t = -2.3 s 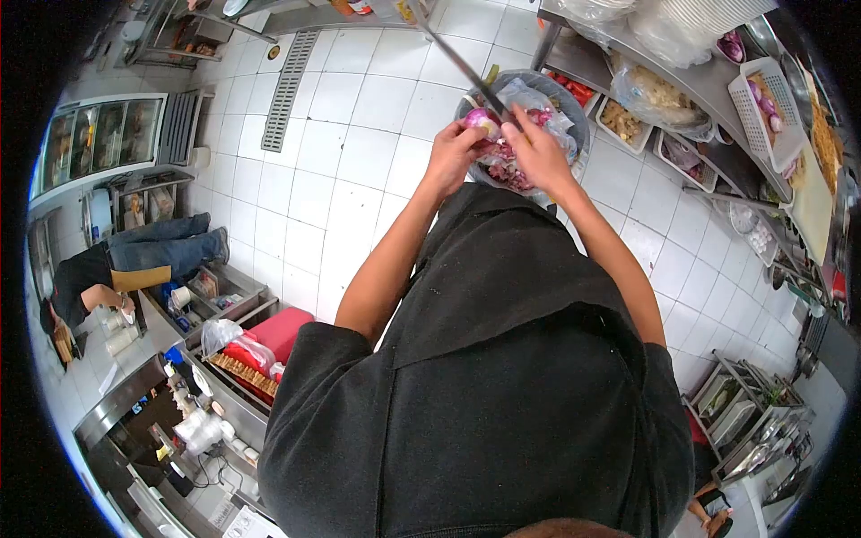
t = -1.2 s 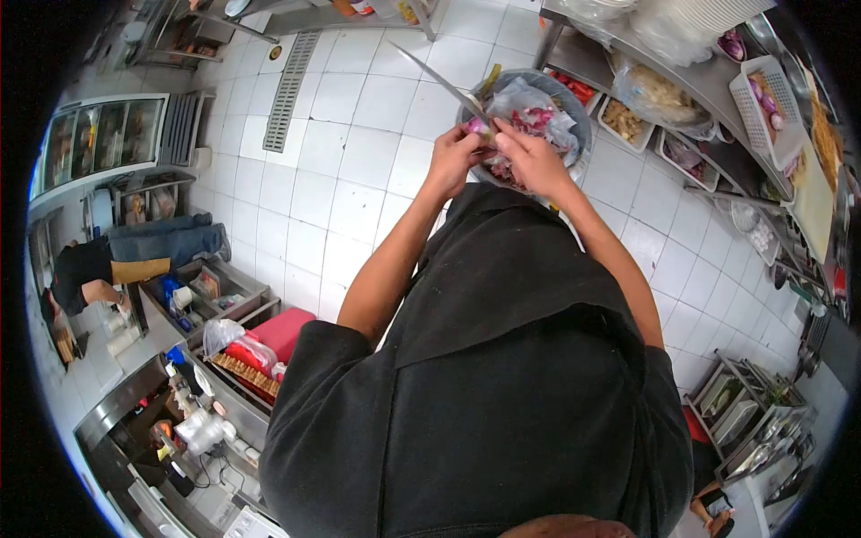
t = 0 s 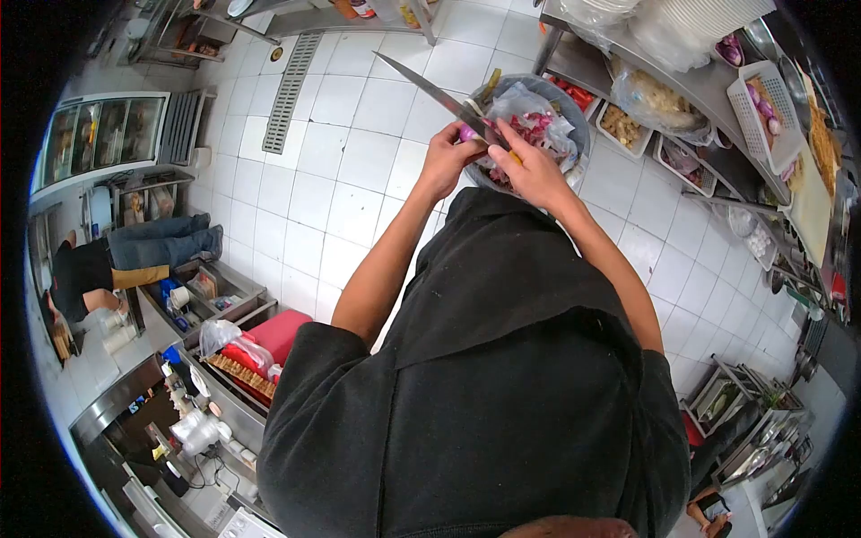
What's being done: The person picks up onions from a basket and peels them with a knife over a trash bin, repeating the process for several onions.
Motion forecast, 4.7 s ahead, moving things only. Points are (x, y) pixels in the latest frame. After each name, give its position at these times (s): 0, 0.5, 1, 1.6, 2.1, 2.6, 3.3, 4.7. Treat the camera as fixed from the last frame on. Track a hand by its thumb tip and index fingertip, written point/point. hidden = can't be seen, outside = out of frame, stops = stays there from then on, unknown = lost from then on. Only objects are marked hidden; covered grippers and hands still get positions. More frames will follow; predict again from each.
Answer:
large knife with yellow handle: (468, 117) (471, 118) (496, 113) (478, 115) (466, 115) (516, 115) (456, 124) (504, 122)
left hand: (480, 141)/(479, 126) (484, 146)/(485, 130) (478, 154)/(474, 125) (472, 137)/(470, 118) (481, 143)/(475, 121) (474, 143)/(466, 121) (472, 141)/(474, 132) (465, 146)/(460, 130)
right hand: (495, 150)/(504, 125) (498, 152)/(501, 122) (513, 131)/(511, 123) (496, 140)/(502, 134) (492, 149)/(501, 126) (523, 116)/(520, 140) (482, 153)/(491, 126) (509, 123)/(507, 134)

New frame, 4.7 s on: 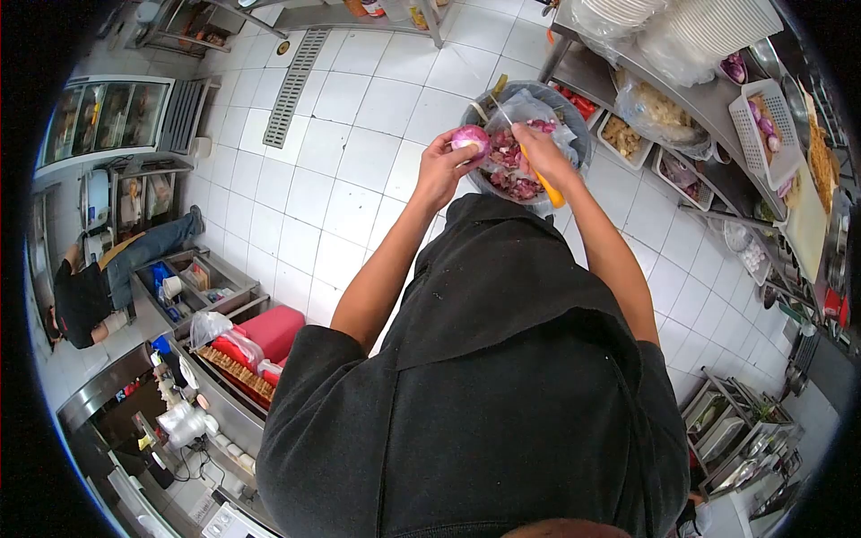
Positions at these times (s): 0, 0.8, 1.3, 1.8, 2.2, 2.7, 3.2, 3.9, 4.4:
large knife with yellow handle: (511, 126) (465, 129) (510, 126) (500, 124) (437, 133) (440, 135) (452, 115) (450, 123) (500, 148)
large red onion: (470, 141) (466, 146) (459, 144) (447, 147) (454, 140) (458, 147) (463, 141) stops
left hand: (473, 147)/(468, 131) (472, 150)/(470, 135) (439, 144)/(466, 129) (429, 138)/(461, 134) (433, 131)/(459, 126) (440, 131)/(471, 133) (451, 128)/(477, 127) (456, 134)/(472, 128) (466, 135)/(470, 129)
right hand: (516, 127)/(513, 138) (488, 153)/(490, 133) (515, 127)/(513, 147) (505, 131)/(505, 127) (469, 160)/(471, 128) (473, 161)/(472, 140) (479, 148)/(481, 126) (482, 159)/(487, 130) (496, 138)/(487, 150)

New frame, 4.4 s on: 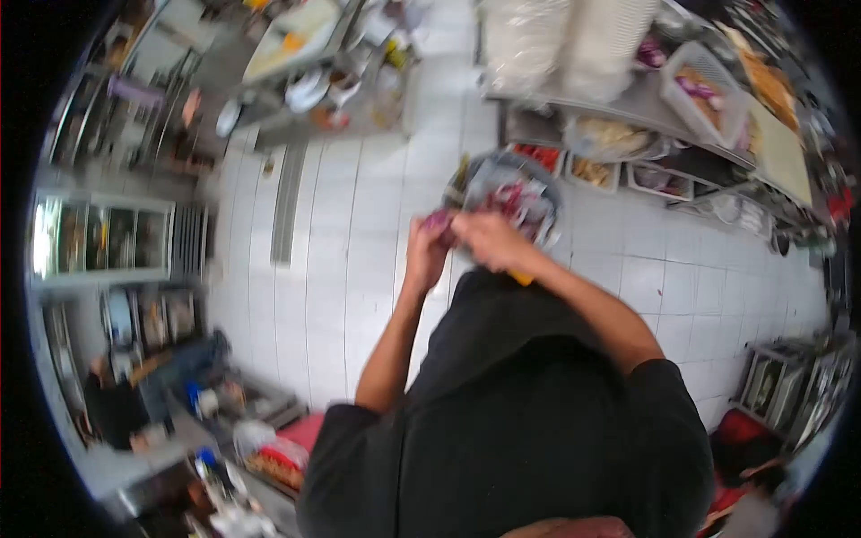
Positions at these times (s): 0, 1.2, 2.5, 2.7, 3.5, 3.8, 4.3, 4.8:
large knife with yellow handle: (464, 229) (472, 199) (695, 268) (707, 239) (698, 204) (697, 199) (709, 198) (706, 191)
large red onion: (439, 226) (426, 260) (684, 84) stops
left hand: (435, 226)/(438, 219) (409, 256)/(422, 252) (734, 108)/(729, 91) (689, 118)/(677, 102) (657, 129)/(656, 115) (646, 127)/(648, 115) (655, 126)/(655, 115) (659, 131)/(660, 113)
right hand: (457, 222)/(455, 233) (484, 234)/(499, 202) (692, 277)/(692, 273) (703, 246)/(702, 242) (695, 212)/(692, 210) (692, 204)/(690, 205) (708, 205)/(705, 203) (709, 201)/(704, 195)

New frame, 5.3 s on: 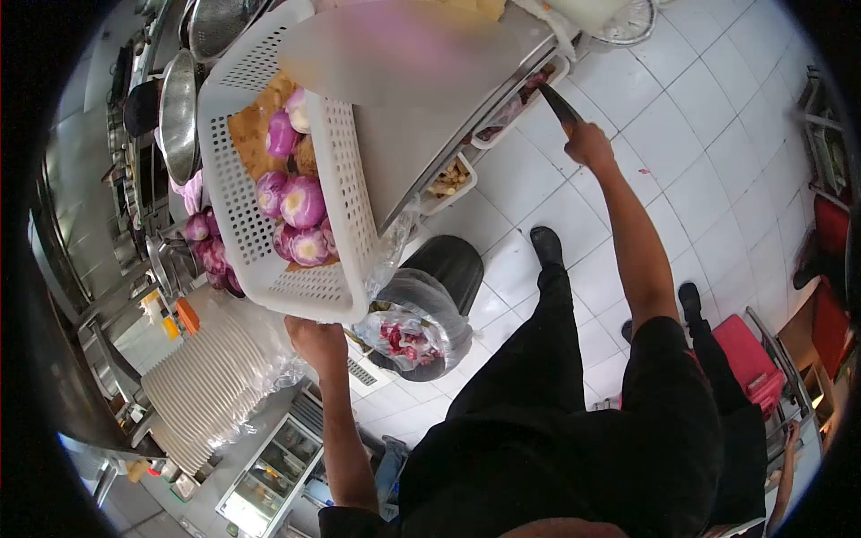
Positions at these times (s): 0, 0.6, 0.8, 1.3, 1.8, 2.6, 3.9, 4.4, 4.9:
large knife with yellow handle: (566, 116) (575, 315) (493, 433) (393, 490) (377, 474) (379, 473) (351, 464) (350, 463) (340, 456)
small unpeeled red onion: (537, 82) (486, 267) (400, 420) (355, 463) (334, 445) (345, 445) (349, 441) (352, 438) (355, 446)
left hand: (331, 307)/(317, 293) (344, 345)/(306, 338) (358, 371)/(342, 351) (353, 431)/(361, 434) (330, 443)/(338, 440) (335, 452)/(340, 442) (344, 448)/(346, 441) stops
right hand: (575, 143)/(573, 128) (605, 370)/(585, 332) (543, 457)/(509, 440) (439, 503)/(404, 491) (396, 486)/(371, 467) (394, 487)/(390, 462) (362, 472)/(354, 452) (361, 471)/(351, 450) (343, 463)/(353, 451)

